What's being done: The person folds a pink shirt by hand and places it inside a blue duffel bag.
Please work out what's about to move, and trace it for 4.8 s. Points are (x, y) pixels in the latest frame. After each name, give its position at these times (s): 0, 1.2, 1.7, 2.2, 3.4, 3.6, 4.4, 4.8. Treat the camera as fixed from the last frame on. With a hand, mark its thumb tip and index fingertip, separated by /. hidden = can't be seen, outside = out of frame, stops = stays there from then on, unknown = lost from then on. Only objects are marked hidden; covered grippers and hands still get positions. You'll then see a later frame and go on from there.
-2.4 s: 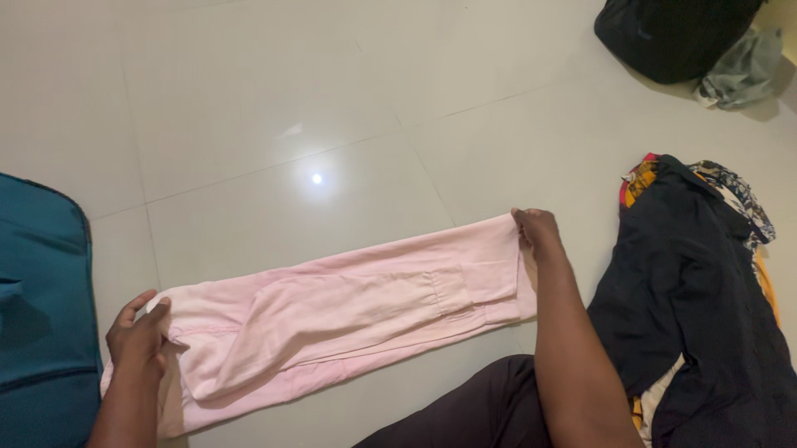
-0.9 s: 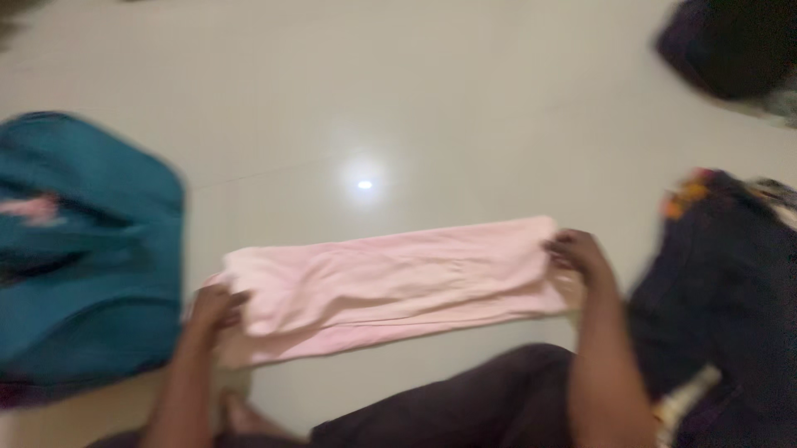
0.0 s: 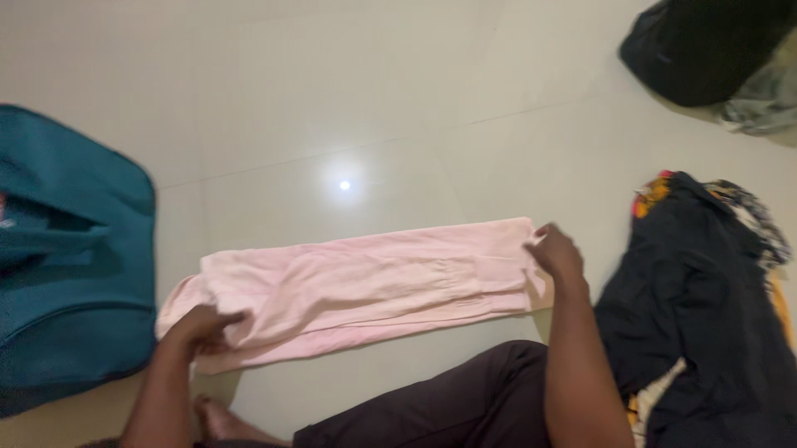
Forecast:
pink shirt: (361, 290) (387, 282) (382, 281) (376, 286) (364, 288) (364, 288) (360, 277) (364, 280)
left hand: (247, 315)/(227, 327) (221, 294)/(212, 303) (280, 291)/(267, 290) (301, 270)/(287, 252) (351, 300)/(344, 263) (351, 301)/(343, 261) (345, 288)/(340, 248) (431, 286)/(422, 248)
right hand: (519, 253)/(530, 242) (398, 283)/(392, 252) (398, 278)/(392, 249) (389, 284)/(381, 255) (386, 280)/(382, 249) (428, 251)/(429, 232) (519, 260)/(528, 257) (525, 265)/(530, 255)

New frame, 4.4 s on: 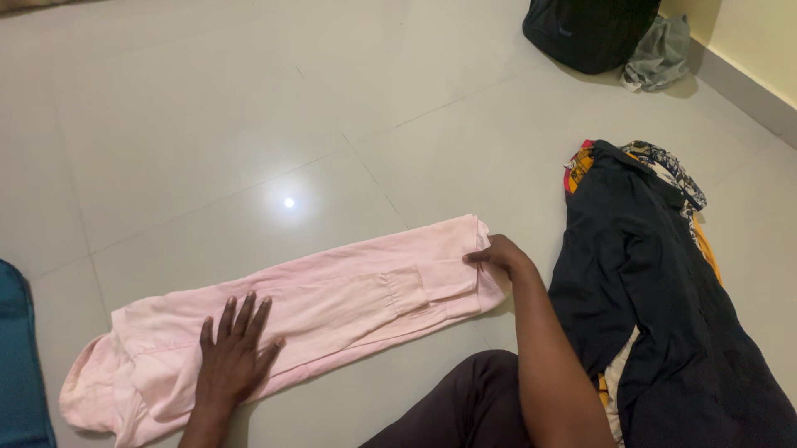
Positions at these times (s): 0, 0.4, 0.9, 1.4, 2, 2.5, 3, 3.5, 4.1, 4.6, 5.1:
pink shirt: (299, 321) (305, 323) (312, 319) (263, 336) (267, 337) (260, 338) (256, 340) stops
left hand: (280, 341)/(264, 298) (376, 316)/(357, 277) (438, 292)/(415, 259) (335, 299)/(364, 274) (298, 301)/(340, 277) (329, 330)/(305, 301) (316, 307)/(306, 296) (310, 280)/(300, 281) (299, 271)/(296, 267) (315, 275)/(309, 269) (313, 271)/(313, 263)
right hand: (466, 261)/(476, 254) (474, 264)/(478, 251) (485, 251)/(486, 242) (342, 290)/(346, 270) (367, 301)/(372, 264) (362, 301)/(369, 265) (362, 291)/(365, 283) (344, 307)/(339, 291) (344, 311)/(339, 294) (345, 305)/(338, 296) (345, 296)/(341, 293)

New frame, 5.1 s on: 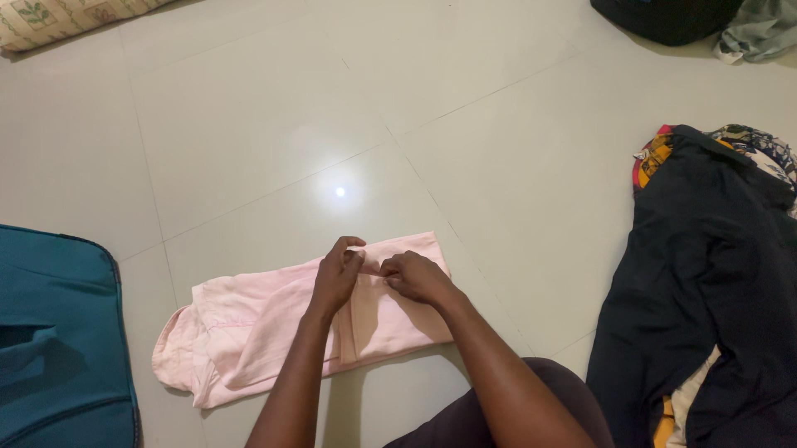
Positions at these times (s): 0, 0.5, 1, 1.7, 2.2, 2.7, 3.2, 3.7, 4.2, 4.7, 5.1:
pink shirt: (306, 320) (308, 318) (307, 317) (312, 314) (313, 315) (321, 312) (321, 312) (326, 306) (395, 289) (353, 295) (341, 299)
left hand: (359, 255)/(359, 247) (354, 264)/(353, 247) (354, 275)/(355, 265) (363, 285)/(353, 281) (362, 278)/(352, 255) (312, 305)/(285, 281) (327, 318)/(301, 289) (388, 317)/(365, 283) (409, 333)/(397, 297) (288, 289)/(320, 277) (287, 309)/(287, 288)
right hand: (389, 281)/(386, 278) (386, 278)/(386, 275) (384, 276)/(384, 272) (403, 255)/(402, 240) (398, 259)/(399, 233) (402, 273)/(404, 242) (421, 261)/(435, 234) (436, 277)/(452, 261) (505, 244)/(519, 223) (317, 285)/(329, 254) (388, 266)/(402, 249)

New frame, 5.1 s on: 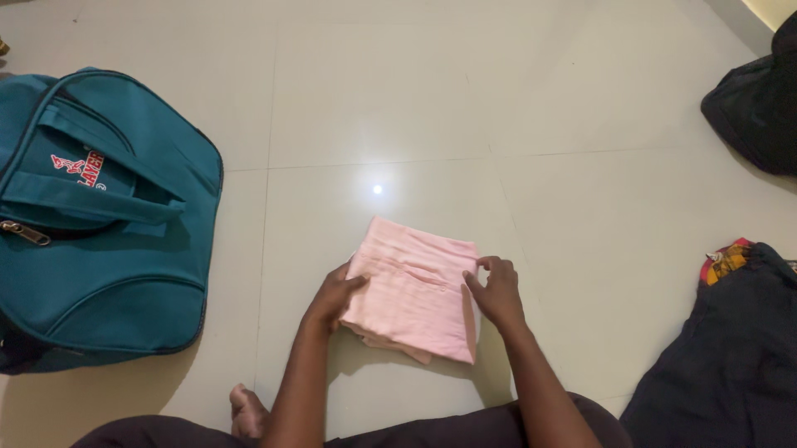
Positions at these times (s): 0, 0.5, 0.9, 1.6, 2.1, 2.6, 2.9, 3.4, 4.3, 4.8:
pink shirt: (411, 289) (409, 288) (424, 280) (415, 311) (411, 316) (411, 313) (402, 317) (408, 314) (398, 323) (404, 321)
left hand: (367, 279)/(367, 261) (357, 279)/(354, 278) (388, 272)/(387, 277) (363, 278)/(361, 279) (381, 274)/(356, 268) (375, 288)/(369, 281) (361, 292)/(355, 284) (433, 312)/(460, 293) (436, 322)/(445, 330) (444, 324)/(460, 321)
right hand: (465, 275)/(481, 264) (450, 280)/(461, 282) (449, 274)/(450, 254) (410, 413)/(391, 372) (469, 280)/(478, 275) (461, 311)/(470, 315) (467, 314)/(465, 318) (469, 319)/(461, 321) (452, 324)/(447, 321) (448, 340)/(446, 344)

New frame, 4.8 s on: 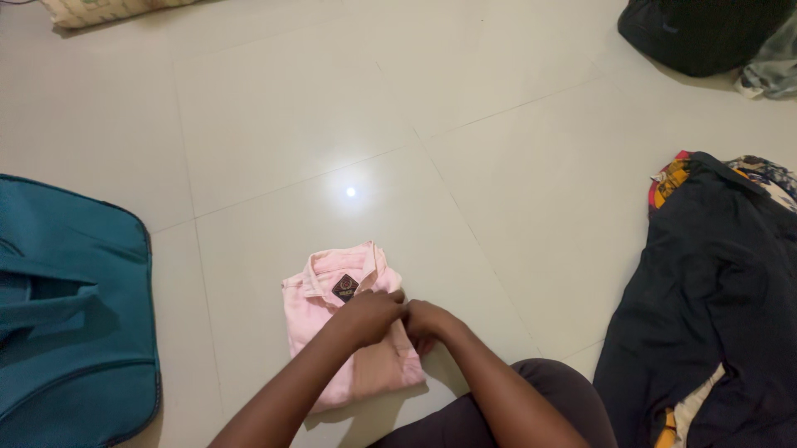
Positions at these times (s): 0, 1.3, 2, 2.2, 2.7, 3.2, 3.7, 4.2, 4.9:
left hand: (385, 322)/(400, 315) (305, 330)/(296, 338) (293, 353)/(287, 351) (295, 348)/(285, 352) (329, 312)/(326, 301) (334, 296)/(325, 279) (366, 336)/(350, 335) (347, 331)/(339, 324) (322, 273)/(297, 268)
right hand: (401, 333)/(402, 337) (381, 299)/(391, 293) (390, 322)/(392, 321) (398, 331)/(409, 332) (359, 298)/(349, 292) (344, 301)/(343, 286) (356, 289)/(350, 281) (374, 268)/(370, 253) (359, 262)/(363, 243)

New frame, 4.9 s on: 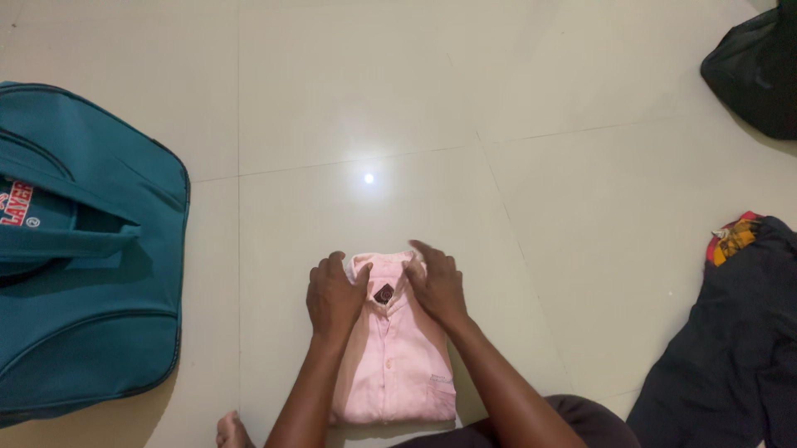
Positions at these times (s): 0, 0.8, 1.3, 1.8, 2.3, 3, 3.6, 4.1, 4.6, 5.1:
left hand: (367, 270)/(342, 259) (373, 278)/(371, 282) (354, 265)/(359, 279) (365, 287)/(360, 267) (343, 270)/(343, 264) (359, 278)/(359, 256) (371, 299)/(373, 295) (380, 297)/(381, 279) (386, 313)/(364, 300) (383, 323)/(373, 320)
right hand: (407, 267)/(414, 249) (428, 274)/(421, 268) (431, 266)/(423, 266) (414, 284)/(418, 272) (428, 273)/(426, 268) (427, 275)/(424, 257) (402, 307)/(397, 298) (391, 306)/(390, 298) (391, 299)/(390, 290) (426, 270)/(426, 267)

